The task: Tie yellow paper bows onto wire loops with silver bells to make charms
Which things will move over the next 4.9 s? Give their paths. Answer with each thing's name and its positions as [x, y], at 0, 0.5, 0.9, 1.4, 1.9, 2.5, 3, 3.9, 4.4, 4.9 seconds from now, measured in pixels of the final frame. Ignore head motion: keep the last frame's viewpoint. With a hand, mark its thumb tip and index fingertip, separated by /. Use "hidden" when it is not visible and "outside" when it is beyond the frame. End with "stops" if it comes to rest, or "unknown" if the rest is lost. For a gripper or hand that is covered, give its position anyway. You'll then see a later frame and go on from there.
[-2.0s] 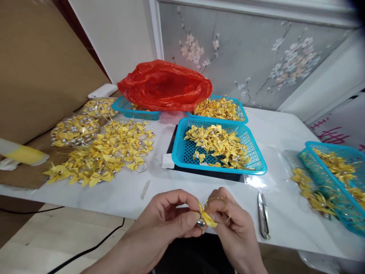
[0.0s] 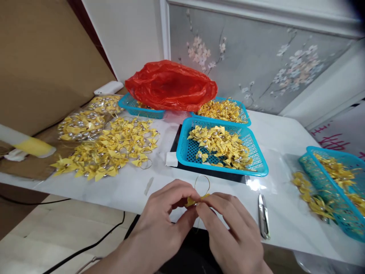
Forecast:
yellow bow charm with wire loop and silver bell: [197, 200] [181, 185] [193, 198] [194, 198] [195, 198] [199, 193] [200, 193] [197, 196] stops
left hand: [197, 204]/[201, 206] [182, 188]/[185, 188] [194, 203]/[193, 194] [193, 202]/[193, 195] [191, 201]/[192, 197] [193, 200]/[198, 200] [189, 197]/[198, 197] [193, 193]/[195, 195] [187, 195]/[193, 196] [189, 196]/[193, 196]

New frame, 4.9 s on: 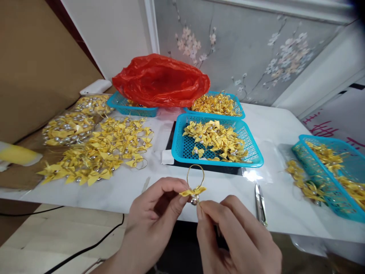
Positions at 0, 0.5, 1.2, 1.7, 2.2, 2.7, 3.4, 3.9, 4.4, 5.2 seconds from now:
yellow bow charm with wire loop and silver bell: [193, 193] [194, 192] [194, 194] [192, 192] [188, 192] [186, 201] [194, 200] [193, 197] [194, 194] [192, 206]
thin yellow thread: hidden [205, 207] [195, 210] [199, 199] [203, 191] [205, 183] [207, 185] [186, 212] [188, 210] [188, 193]
left hand: [185, 194]/[189, 193] [183, 196]/[193, 199] [189, 196]/[189, 198] [190, 191]/[189, 196] [187, 189]/[188, 194] [186, 194]/[185, 198] [197, 192]/[192, 199] [194, 190]/[189, 195] [194, 186]/[192, 194] [187, 169]/[192, 167]
right hand: [208, 206]/[200, 217] [205, 202]/[200, 212] [198, 210]/[199, 200] [201, 215]/[207, 197] unknown

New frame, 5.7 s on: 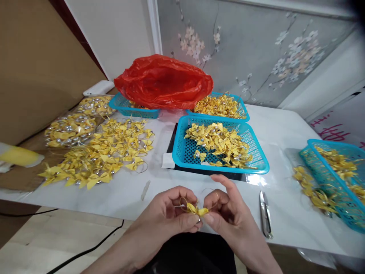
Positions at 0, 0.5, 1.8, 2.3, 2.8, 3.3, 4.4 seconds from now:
yellow bow charm with wire loop and silver bell: [197, 212] [197, 218] [195, 223] [197, 215] [198, 215] [197, 212] [190, 201]
thin yellow thread: [180, 205] [213, 203] [225, 209] hidden hidden hidden hidden
left hand: [205, 217]/[198, 206] [205, 225]/[202, 218] [204, 239]/[197, 212] [198, 219]/[196, 212] [200, 217]/[198, 211] [192, 232]/[194, 199] [187, 200]/[186, 184]
right hand: [208, 211]/[212, 180] [226, 187]/[224, 172] [245, 193]/[239, 192] [202, 211]/[204, 228] [204, 211]/[208, 231] [204, 207]/[205, 228] [197, 203]/[202, 216]

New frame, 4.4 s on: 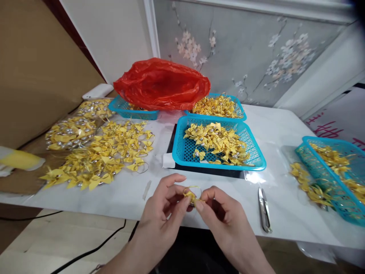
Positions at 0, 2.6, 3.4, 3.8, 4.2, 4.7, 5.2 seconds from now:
yellow bow charm with wire loop and silver bell: [191, 197] [186, 194] [188, 195] [191, 193] [190, 191] [193, 192] [192, 189]
left hand: [188, 197]/[186, 181] [187, 205]/[196, 209] [184, 196]/[189, 209] [188, 198]/[192, 207] [185, 197]/[190, 207] [187, 195]/[194, 202] [186, 197]/[195, 199]
right hand: [197, 199]/[202, 212] [193, 222]/[181, 221] [204, 203]/[191, 200] [198, 202]/[189, 196] [203, 199]/[191, 195] [202, 201]/[189, 198] [198, 197]/[187, 197]

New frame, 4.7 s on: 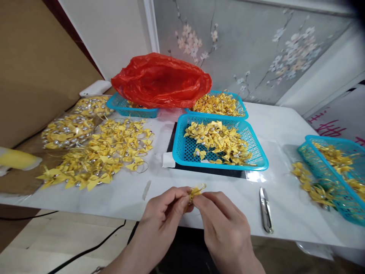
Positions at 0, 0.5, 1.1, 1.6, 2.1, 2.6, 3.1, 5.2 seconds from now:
yellow bow charm with wire loop and silver bell: [194, 193] [193, 190] [194, 189] [191, 195] [195, 199] [180, 191] [188, 202] [181, 191]
left hand: [188, 196]/[195, 203] [186, 199]/[196, 200] [179, 201]/[197, 198] [184, 194]/[186, 209] [188, 193]/[188, 208] [182, 189]/[170, 203] [179, 196]/[172, 209] [182, 185]/[172, 176]
right hand: [204, 203]/[190, 200] [199, 198]/[188, 198] [200, 201]/[187, 196] [234, 182]/[232, 185] [263, 186]/[262, 188] [244, 198]/[242, 190] [241, 193]/[231, 191] [276, 208]/[267, 197]

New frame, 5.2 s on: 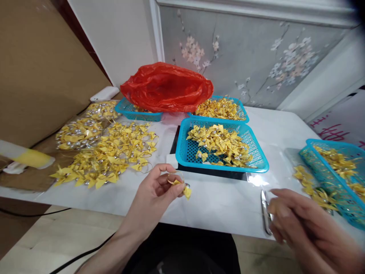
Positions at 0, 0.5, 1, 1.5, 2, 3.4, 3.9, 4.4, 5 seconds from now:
yellow bow charm with wire loop and silver bell: [184, 189] [204, 200] [210, 207] [208, 196] [207, 193] [192, 185] [195, 180] [205, 191] [202, 195]
metal thread snips: [262, 211] [262, 211] [262, 211] [262, 211] [272, 203] [274, 218] stops
thin yellow thread: [228, 199] [225, 202] [227, 198] [231, 191] [232, 188] hidden hidden hidden hidden
left hand: [185, 184]/[176, 175] [197, 194]/[192, 177] [202, 203]/[204, 187] [195, 191]/[204, 176] [194, 190]/[209, 188] [190, 189]/[193, 193] [197, 183]/[191, 187] [208, 190]/[205, 198] [204, 196]/[198, 206]
right hand: [274, 207]/[267, 196] [249, 201]/[241, 195] [221, 207]/[216, 215] [240, 194]/[232, 188] [268, 201]/[271, 194] [244, 242]/[232, 246] unknown

